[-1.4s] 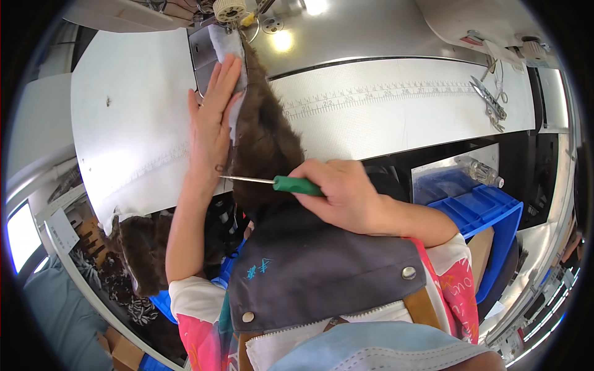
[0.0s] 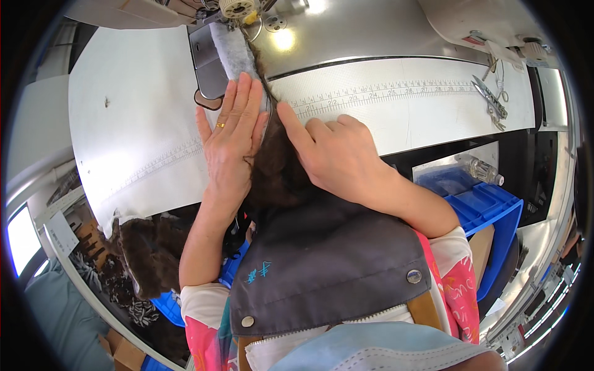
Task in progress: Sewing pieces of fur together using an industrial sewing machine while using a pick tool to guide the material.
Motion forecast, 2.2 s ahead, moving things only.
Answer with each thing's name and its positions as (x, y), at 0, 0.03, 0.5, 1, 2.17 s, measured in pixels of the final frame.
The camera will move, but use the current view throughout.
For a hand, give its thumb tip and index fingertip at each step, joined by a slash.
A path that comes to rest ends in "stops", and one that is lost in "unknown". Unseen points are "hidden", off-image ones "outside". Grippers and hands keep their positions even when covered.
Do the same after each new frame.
green-handled pick tool: hidden hidden (287, 69) (277, 83) (265, 85)
brown fur piece with pale gray fleece edge: (267, 134) (267, 134) (271, 132) (271, 133) (250, 112)
left hand: (261, 114)/(259, 83) (260, 115)/(258, 83) (260, 116)/(259, 85) (261, 116)/(259, 84) (240, 74)/(245, 50)
right hand: (304, 140)/(285, 107) (309, 146)/(289, 114) (303, 90)/(297, 61) (298, 103)/(287, 74) (296, 107)/(275, 78)

